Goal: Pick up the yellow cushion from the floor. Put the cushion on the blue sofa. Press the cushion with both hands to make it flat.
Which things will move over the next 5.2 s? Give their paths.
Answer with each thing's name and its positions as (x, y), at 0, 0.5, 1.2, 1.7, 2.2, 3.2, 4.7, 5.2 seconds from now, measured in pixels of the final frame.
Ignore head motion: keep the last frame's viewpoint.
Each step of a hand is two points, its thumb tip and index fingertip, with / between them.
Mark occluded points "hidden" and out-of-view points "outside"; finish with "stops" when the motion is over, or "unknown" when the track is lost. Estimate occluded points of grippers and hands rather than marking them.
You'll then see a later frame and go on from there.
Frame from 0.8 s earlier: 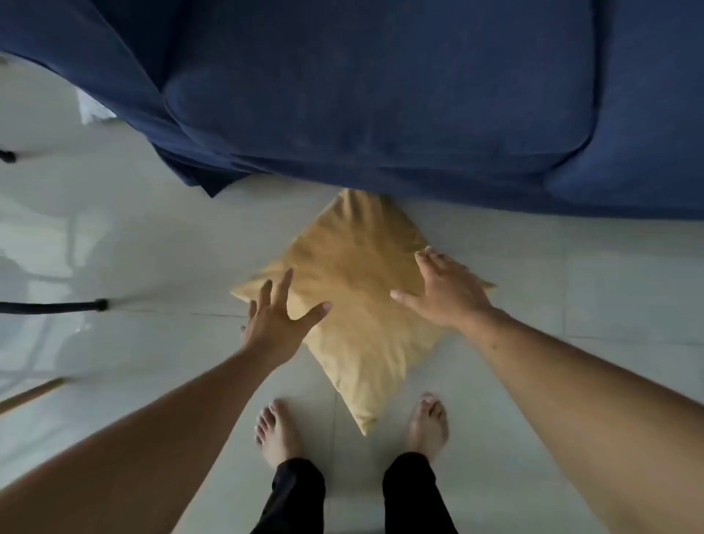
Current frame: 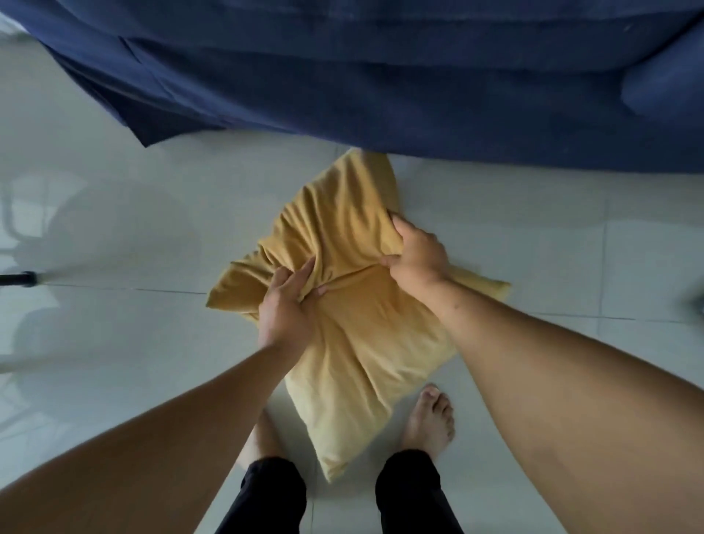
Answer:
yellow cushion: (352, 299) (340, 511) hidden hidden hidden hidden hidden hidden
left hand: (324, 284)/(309, 255) (266, 470)/(216, 345) unknown
right hand: (381, 255)/(389, 210) (462, 421)/(476, 288) unknown

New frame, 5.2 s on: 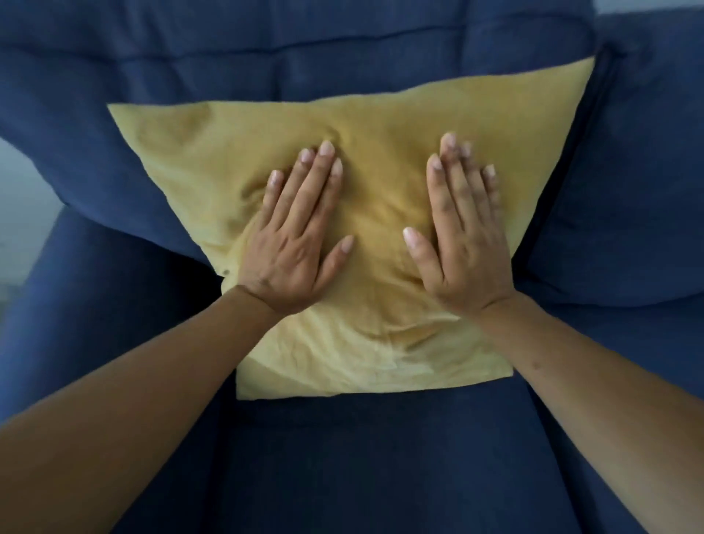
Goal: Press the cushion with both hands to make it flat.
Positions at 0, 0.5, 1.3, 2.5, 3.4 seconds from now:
left hand: (349, 226)/(329, 156) (249, 135)/(217, 82) (278, 141)/(246, 96) (266, 156)/(196, 77) (321, 167)/(284, 109)
right hand: (415, 215)/(442, 151) (455, 126)/(484, 57) (448, 145)/(476, 84) (450, 136)/(506, 62) (406, 165)/(442, 100)

